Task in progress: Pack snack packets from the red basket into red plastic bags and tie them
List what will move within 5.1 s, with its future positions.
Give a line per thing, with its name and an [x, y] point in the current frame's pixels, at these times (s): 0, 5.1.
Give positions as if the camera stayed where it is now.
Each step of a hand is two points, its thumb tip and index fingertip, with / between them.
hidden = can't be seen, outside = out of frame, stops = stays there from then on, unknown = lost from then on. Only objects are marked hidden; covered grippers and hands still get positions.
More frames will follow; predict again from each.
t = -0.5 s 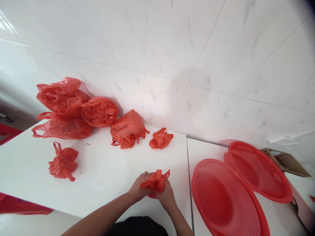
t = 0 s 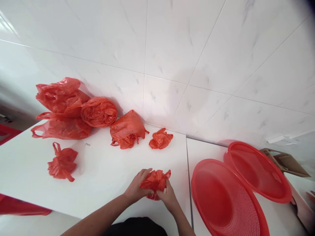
red plastic bag with snack packets: [156, 183] [83, 157]
left hand: [153, 190]/[153, 170] [164, 187]/[164, 164]
right hand: [156, 189]/[156, 176] [171, 192]/[169, 187]

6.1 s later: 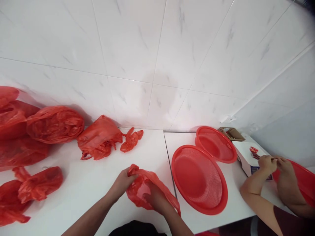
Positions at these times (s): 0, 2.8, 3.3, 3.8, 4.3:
red plastic bag with snack packets: [40, 183] [88, 206] [89, 215] [120, 202] [128, 188]
empty red plastic bag: [148, 188] [142, 162] [151, 139] stops
left hand: [138, 175]/[139, 175] [91, 212]/[91, 212] [91, 232]/[95, 223] [115, 207]/[122, 202] [120, 196]/[124, 192]
right hand: [145, 197]/[144, 184] [149, 157]/[150, 160] [149, 153]/[152, 149] [130, 201]/[130, 199] [135, 192]/[135, 187]

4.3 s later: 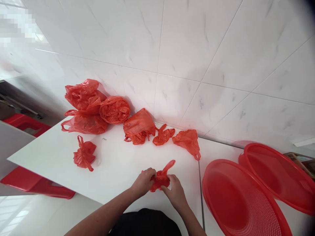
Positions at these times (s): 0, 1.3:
red plastic bag with snack packets: [160, 179] [173, 176]
left hand: [151, 183]/[155, 181] [155, 177]/[160, 172]

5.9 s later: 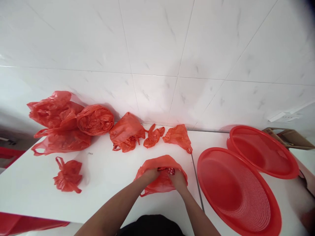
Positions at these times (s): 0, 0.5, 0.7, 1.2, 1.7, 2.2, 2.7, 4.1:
red plastic bag with snack packets: [161, 174] [159, 169] [159, 170] [159, 169] [160, 169] [159, 169] [160, 167] [161, 166]
left hand: [159, 169]/[160, 168] [155, 168]/[153, 158] [152, 167]/[149, 154] [148, 169]/[154, 162] [142, 171]/[148, 160] [139, 170]/[149, 157] [140, 167]/[148, 154] [144, 167]/[153, 156]
right hand: [170, 173]/[169, 168] [170, 174]/[169, 164] [168, 175]/[168, 164] [169, 178]/[168, 172] [172, 169]/[171, 161] [171, 166]/[170, 161] [170, 163]/[175, 150] [167, 171]/[165, 166]

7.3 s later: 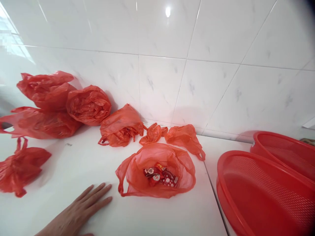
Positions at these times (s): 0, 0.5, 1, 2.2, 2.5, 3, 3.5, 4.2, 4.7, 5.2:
red plastic bag with snack packets: [158, 171] [158, 171] [158, 171] [156, 175] [154, 175] [155, 173] [152, 171] [152, 174] stops
left hand: [94, 233]/[110, 199] [97, 217]/[106, 193] [97, 210]/[104, 193] [148, 183]/[155, 159] [146, 181]/[152, 162] [149, 184]/[153, 164] [147, 172]/[151, 161] [146, 171]/[149, 159] [144, 171]/[148, 161] [144, 169]/[149, 161]

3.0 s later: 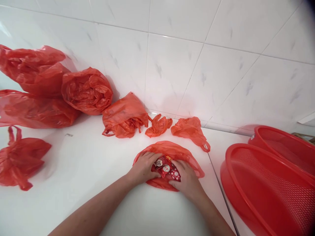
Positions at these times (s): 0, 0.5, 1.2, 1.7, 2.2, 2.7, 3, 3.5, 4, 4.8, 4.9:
left hand: [159, 175]/[163, 156] [157, 164]/[161, 153] [157, 163]/[159, 152] [155, 163]/[159, 153] [154, 161]/[160, 153] [155, 162]/[162, 156] [156, 166]/[162, 155] [159, 175]/[163, 158] [157, 166]/[162, 159] stops
right hand: [172, 180]/[171, 161] [179, 166]/[180, 158] [183, 164]/[183, 157] [183, 165]/[181, 158] [181, 167]/[180, 160] [190, 164]/[189, 158] [187, 166]/[186, 157] [185, 167]/[181, 163] [181, 166]/[179, 163] [192, 165]/[189, 160] [191, 167]/[188, 160]

